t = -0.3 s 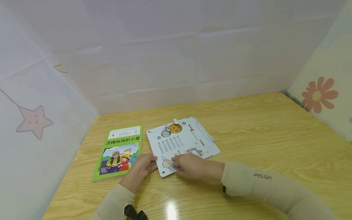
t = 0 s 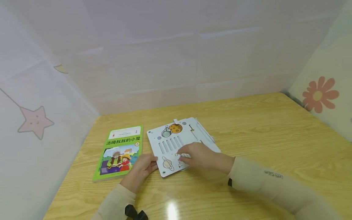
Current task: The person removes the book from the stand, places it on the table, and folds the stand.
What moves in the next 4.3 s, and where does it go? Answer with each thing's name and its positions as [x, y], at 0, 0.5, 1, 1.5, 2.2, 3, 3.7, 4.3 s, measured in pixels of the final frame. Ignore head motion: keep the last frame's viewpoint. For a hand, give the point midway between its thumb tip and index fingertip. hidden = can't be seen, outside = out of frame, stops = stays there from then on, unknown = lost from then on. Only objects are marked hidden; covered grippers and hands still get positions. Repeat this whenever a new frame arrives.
left hand: [162, 157] [162, 157] [162, 157] [162, 157] [162, 157] [162, 157] [160, 154] [159, 150]
right hand: [183, 159] [210, 133] [217, 137] [215, 139] [212, 141] [210, 144] [210, 145] [210, 147]

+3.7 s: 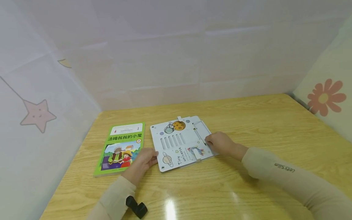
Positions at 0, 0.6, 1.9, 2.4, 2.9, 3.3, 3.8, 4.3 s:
left hand: [162, 153] [160, 148] [161, 144] stops
right hand: [212, 145] [212, 147] [209, 147] [191, 156] stops

